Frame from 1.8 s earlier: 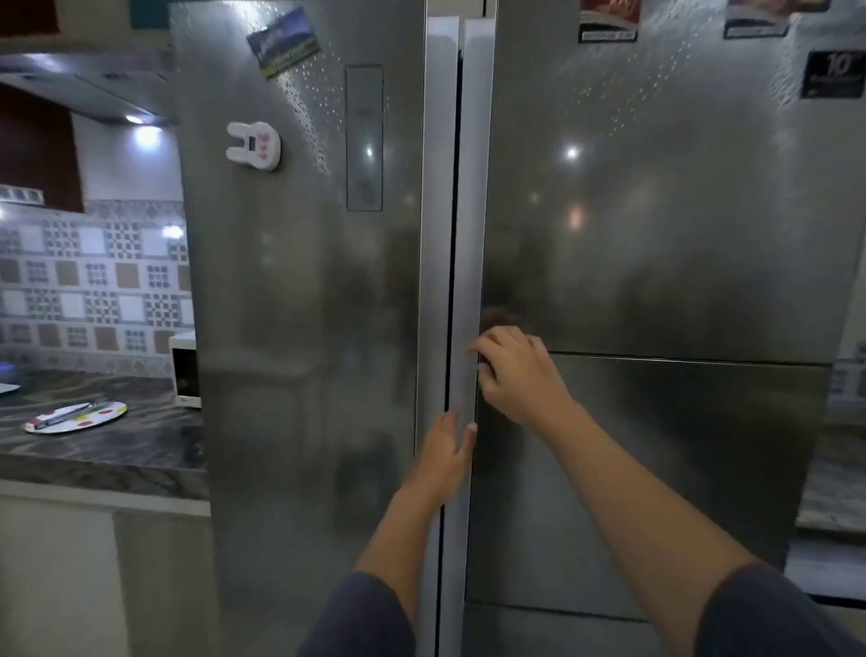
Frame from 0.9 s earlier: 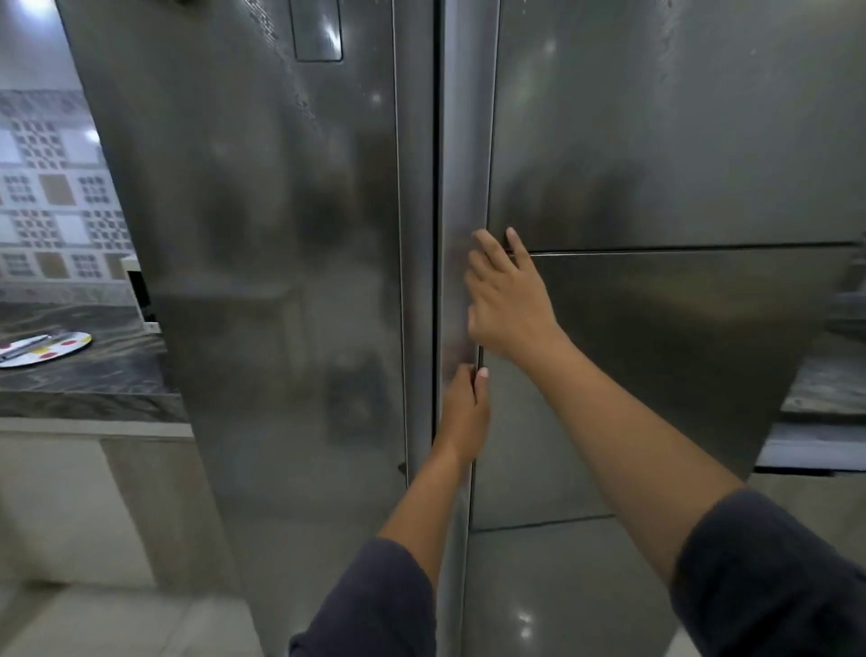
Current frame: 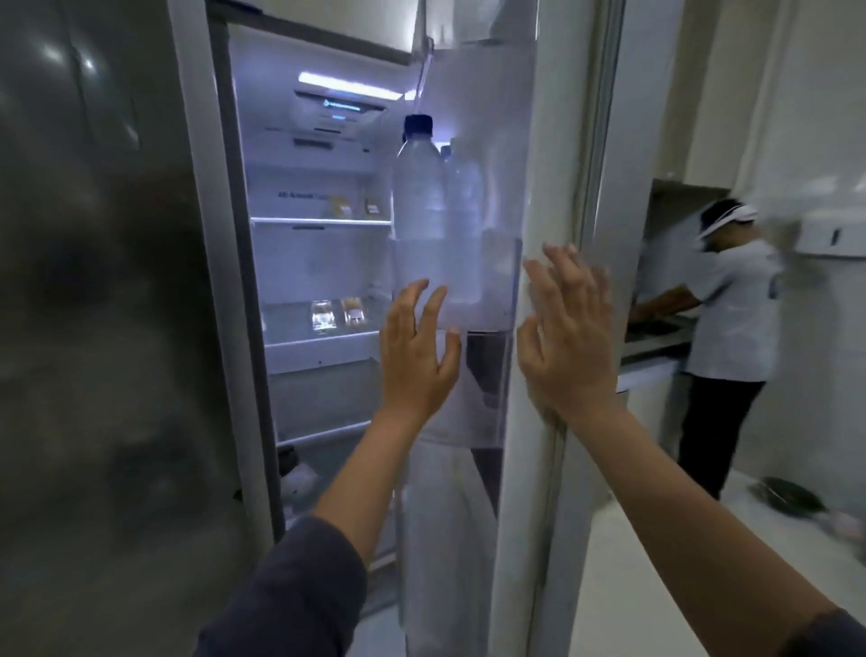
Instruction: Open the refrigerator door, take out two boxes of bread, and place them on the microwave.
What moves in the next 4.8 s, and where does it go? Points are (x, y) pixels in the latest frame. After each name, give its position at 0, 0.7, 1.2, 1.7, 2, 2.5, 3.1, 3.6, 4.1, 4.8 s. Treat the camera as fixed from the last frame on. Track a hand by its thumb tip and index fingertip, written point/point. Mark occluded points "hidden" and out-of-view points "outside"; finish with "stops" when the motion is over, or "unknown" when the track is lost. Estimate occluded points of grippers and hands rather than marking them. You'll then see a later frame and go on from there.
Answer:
stainless steel refrigerator door with bottle racks: (521, 366) (593, 361) (587, 364) (586, 356) stops
clear plastic bread box with barcode: (323, 316) (323, 316) (323, 316) (323, 316) (323, 316) (323, 316) (321, 318) (326, 316) (332, 320) (314, 435)
clear plastic bread box with barcode: (353, 312) (353, 312) (353, 312) (353, 312) (353, 312) (353, 312) (349, 313) (350, 313) (365, 313) (390, 403)
stack of sandwich bread slices: (323, 316) (323, 316) (323, 316) (323, 316) (323, 316) (323, 316) (322, 317) (327, 315) (333, 317) (315, 431)
left hand: (450, 325)/(439, 287) (664, 304)/(653, 255) (668, 308)/(675, 264) (518, 333)/(513, 294) (381, 334)/(374, 302) (317, 313)/(299, 300) (332, 322)/(316, 325) (326, 325)/(320, 314) (332, 331)/(314, 322) (316, 460)/(286, 441)
right hand: (537, 317)/(536, 255) (687, 308)/(735, 276) (711, 311)/(748, 278) (571, 339)/(592, 300) (431, 337)/(435, 300) (365, 308)/(371, 291) (346, 320)/(355, 318) (357, 322)/(360, 315) (370, 327)/(377, 319) (394, 426)/(399, 401)

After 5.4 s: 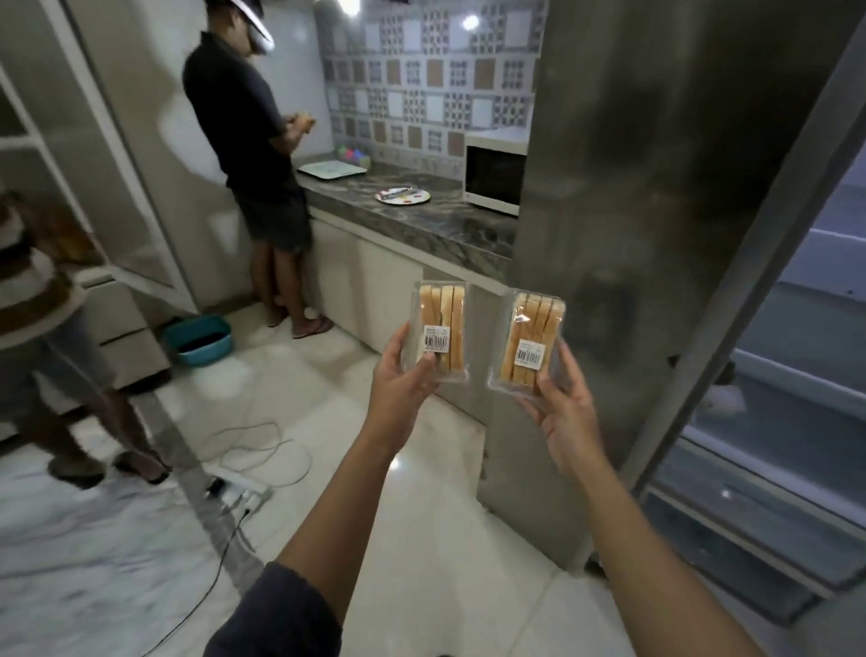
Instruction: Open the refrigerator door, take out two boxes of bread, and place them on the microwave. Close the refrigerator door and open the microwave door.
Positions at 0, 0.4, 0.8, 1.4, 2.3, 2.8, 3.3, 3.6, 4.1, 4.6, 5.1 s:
clear plastic bread box with barcode: (440, 331) (362, 239) (358, 193) (425, 146) (516, 121) (516, 124) (500, 117) (500, 117) hidden hidden hidden
clear plastic bread box with barcode: (530, 343) (418, 246) (406, 200) (449, 155) (534, 120) (534, 123) (518, 118) (518, 118) hidden hidden hidden
stack of sandwich bread slices: (442, 326) (364, 236) (359, 190) (426, 144) (518, 120) (517, 123) (501, 116) (501, 116) hidden hidden hidden
left hand: (435, 357)/(418, 324) (359, 258)/(343, 241) (356, 206)/(344, 197) (421, 157)/(420, 148) (511, 128)/(514, 125) (513, 128)/(514, 131) (495, 124)/(499, 120) (499, 148)/(508, 147) (477, 200)/(488, 203) (474, 275)/(494, 287) outside
right hand: (536, 378)/(553, 341) (426, 265)/(435, 240) (407, 214)/(417, 198) (454, 166)/(463, 156) (541, 129)/(546, 125) (541, 132)/(545, 132) (525, 137)/(535, 134) (510, 157)/(521, 156) (462, 210)/(474, 207) (416, 302)/(438, 307) (787, 640)/outside

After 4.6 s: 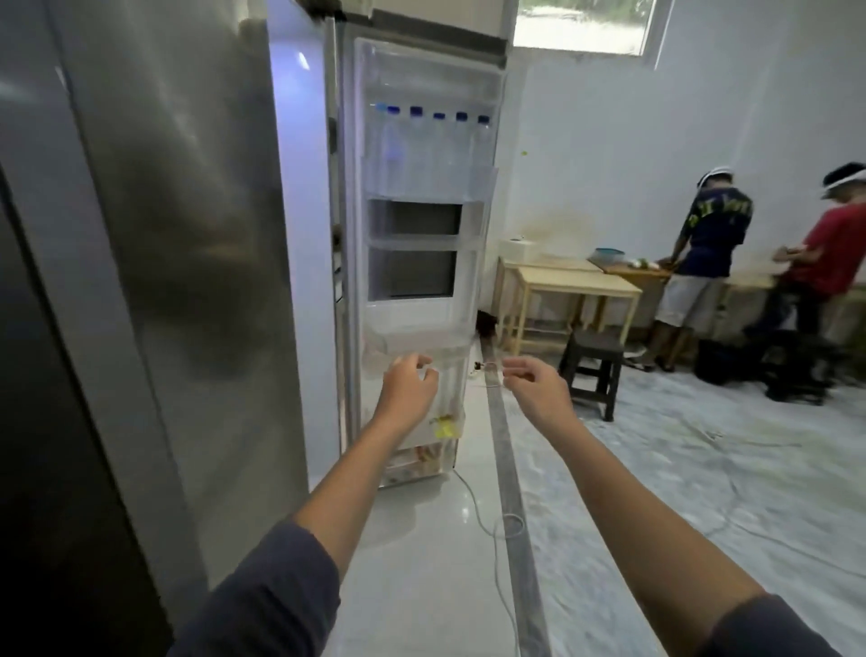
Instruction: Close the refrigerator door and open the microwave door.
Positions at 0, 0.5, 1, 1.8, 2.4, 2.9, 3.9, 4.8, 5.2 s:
stainless steel refrigerator door with bottle racks: (417, 264) (417, 264) (417, 264) (439, 236) (455, 237) (452, 239) (360, 197) (348, 196) (328, 209)
left hand: (432, 367)/(429, 361) (509, 270)/(506, 268) (519, 211)/(517, 206) (484, 204)/(488, 187) (485, 208)/(485, 189) (465, 210)/(456, 187) (365, 194)/(363, 163) (328, 224)/(313, 192) (315, 277)/(290, 252)
right hand: (507, 376)/(501, 362) (554, 281)/(548, 273) (533, 229)/(529, 223) (482, 204)/(481, 196) (497, 212)/(499, 199) (489, 224)/(486, 206) (356, 210)/(352, 180) (327, 237)/(321, 203) (309, 276)/(293, 241)

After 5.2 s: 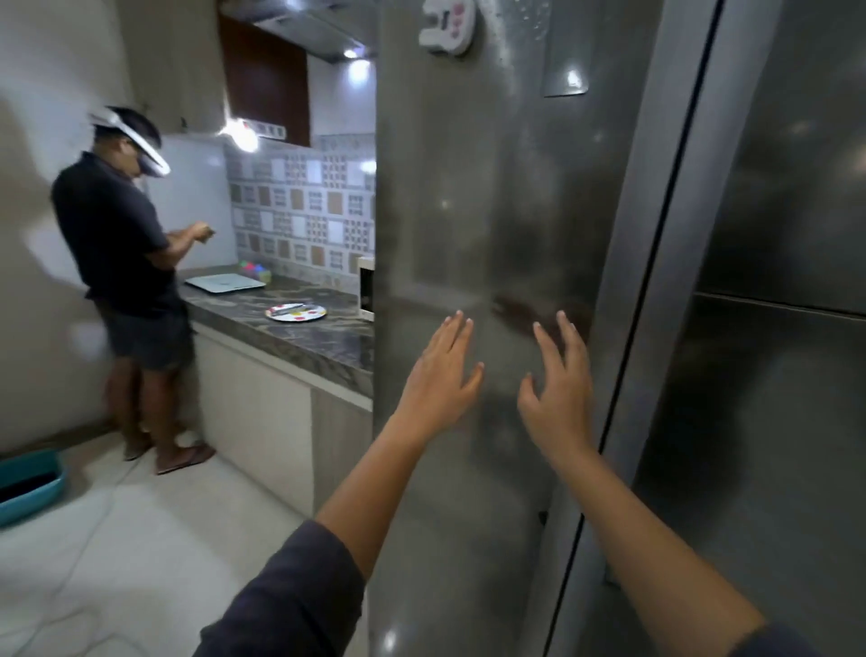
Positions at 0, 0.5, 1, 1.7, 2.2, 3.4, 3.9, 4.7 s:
white microwave door with dark window: (367, 289) (367, 289) (367, 289) (367, 289) (393, 291) (373, 299) (333, 300) (332, 296)
left hand: (481, 361)/(466, 315) (266, 308)/(256, 278) (288, 265)/(281, 248) (385, 275)/(389, 269) (425, 299)/(424, 305) (376, 311)/(373, 319) (308, 312)/(315, 312) (283, 297)/(294, 305)
right hand: (530, 376)/(540, 324) (313, 318)/(311, 283) (328, 279)/(332, 259) (412, 277)/(420, 264) (441, 281)/(447, 277) (394, 275)/(392, 274) (307, 271)/(309, 268) (284, 269)/(290, 259)

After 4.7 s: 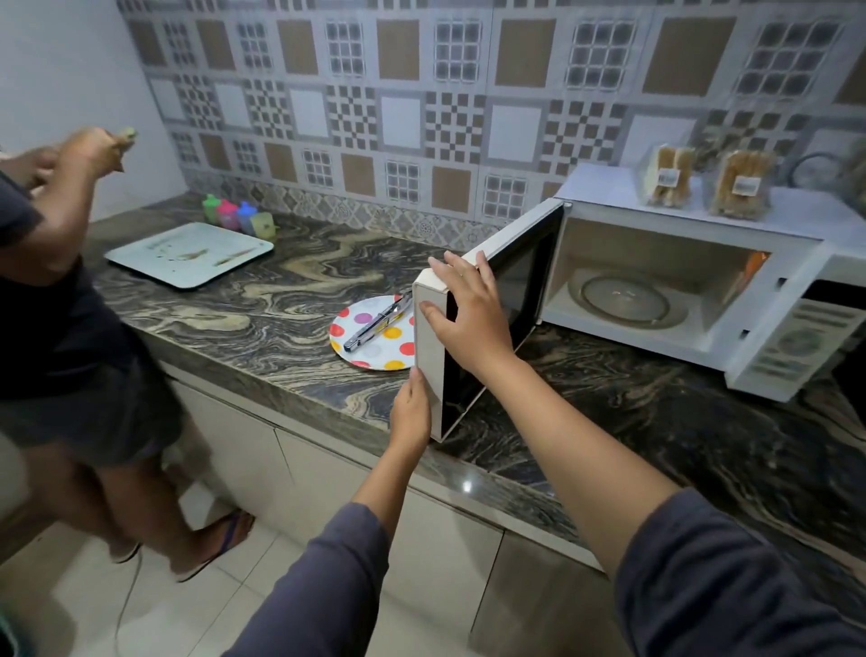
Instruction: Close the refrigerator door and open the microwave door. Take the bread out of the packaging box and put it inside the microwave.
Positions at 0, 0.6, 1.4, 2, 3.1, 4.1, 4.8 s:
white microwave door with dark window: (494, 312) (461, 312) stops
clear plastic bread box with barcode: (667, 176) (667, 176) (667, 176) (675, 174) (628, 328) (604, 408) (604, 406)
clear plastic bread box with barcode: (743, 183) (743, 183) (743, 183) (721, 183) (703, 357) (691, 432) (702, 443)
stack of sandwich bread slices: (668, 175) (668, 175) (668, 175) (680, 171) (631, 323) (606, 402) (606, 402)
left hand: (416, 363)/(437, 371) (514, 118)/(510, 119) (688, 181)/(624, 169) (682, 190)/(652, 171) (632, 351)/(605, 323) (575, 421)/(561, 406) (576, 444)/(567, 422)
right hand: (426, 297)/(430, 256) (601, 192)/(596, 160) (745, 186)/(777, 181) (727, 193)/(743, 181) (721, 380)/(744, 355) (703, 421)/(706, 402) (599, 440)/(593, 444)

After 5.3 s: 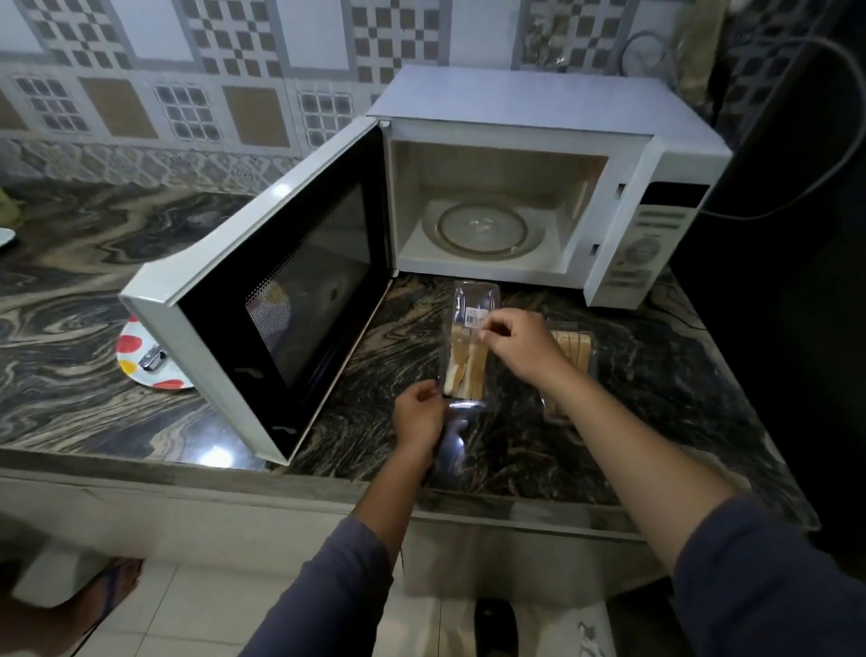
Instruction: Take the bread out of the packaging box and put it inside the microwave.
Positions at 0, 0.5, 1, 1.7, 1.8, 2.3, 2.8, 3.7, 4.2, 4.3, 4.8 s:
stack of sandwich bread slices: (465, 363) (465, 363) (464, 367) (501, 357) (520, 357) (563, 302) (518, 234) (507, 214) stops
left hand: (441, 397)/(434, 382) (471, 253)/(471, 241) (461, 260)/(471, 264) (464, 290)/(468, 275) (464, 301)/(466, 282) (457, 338)/(452, 314) (438, 312)/(427, 301) (444, 307)/(429, 293) (433, 388)/(425, 371) (439, 406)/(431, 390) (542, 427)/(535, 412)
right hand: (478, 331)/(477, 340) (520, 244)/(523, 236) (439, 330)/(479, 313) (501, 322)/(508, 332) (518, 323)/(523, 334) (563, 270)/(571, 278) (512, 198)/(530, 201) (499, 203)/(526, 198) (573, 279)/(571, 273) (583, 312)/(582, 305) (575, 423)/(570, 420)

